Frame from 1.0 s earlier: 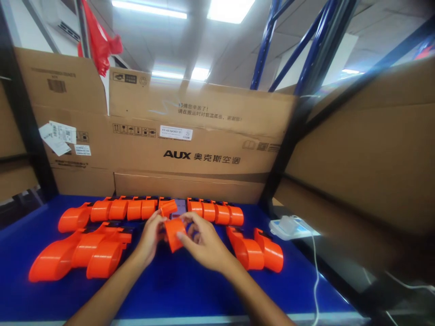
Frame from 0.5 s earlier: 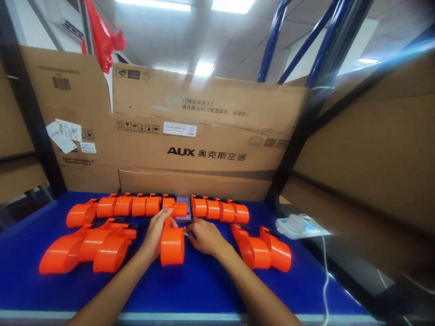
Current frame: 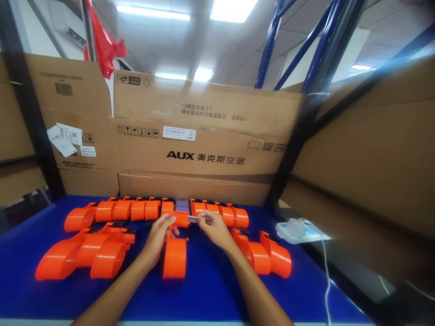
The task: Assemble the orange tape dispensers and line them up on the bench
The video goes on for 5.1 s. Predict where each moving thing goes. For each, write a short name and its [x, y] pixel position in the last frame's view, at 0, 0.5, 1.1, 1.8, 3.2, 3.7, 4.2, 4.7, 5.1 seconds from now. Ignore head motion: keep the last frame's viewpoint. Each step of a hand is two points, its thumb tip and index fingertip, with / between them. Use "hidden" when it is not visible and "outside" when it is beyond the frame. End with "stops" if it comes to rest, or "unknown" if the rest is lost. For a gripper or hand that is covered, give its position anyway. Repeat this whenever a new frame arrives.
orange tape dispenser body: [175, 252] [179, 254] [178, 253] [182, 251] [162, 245] [154, 245] [162, 245] [170, 245] [175, 249]
black plastic clip: hidden hidden hidden hidden hidden hidden hidden [191, 204] [183, 212]
left hand: [175, 217]/[175, 221] [178, 219]/[177, 221] [177, 218]/[178, 223] [177, 218]/[179, 219] [169, 212]/[171, 226] [154, 207]/[154, 218] unknown
right hand: [197, 219]/[198, 221] [203, 211]/[202, 215] [202, 211]/[202, 214] [201, 212]/[199, 211] [189, 223]/[184, 220] [156, 231]/[156, 232] [159, 232]/[160, 234] [191, 207]/[191, 202] [189, 217]/[186, 209]

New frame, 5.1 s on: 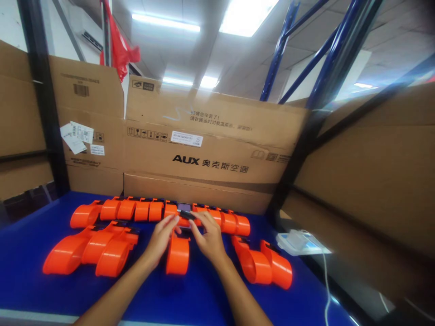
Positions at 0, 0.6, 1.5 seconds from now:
orange tape dispenser body: [178, 252] [180, 257] [181, 262]
black plastic clip: [187, 216] [186, 220] [188, 225]
left hand: [178, 216]/[181, 218] [188, 227]/[186, 220] [189, 230]/[188, 228]
right hand: [193, 222]/[190, 212] [192, 225]/[188, 214] [211, 268]/[211, 257]

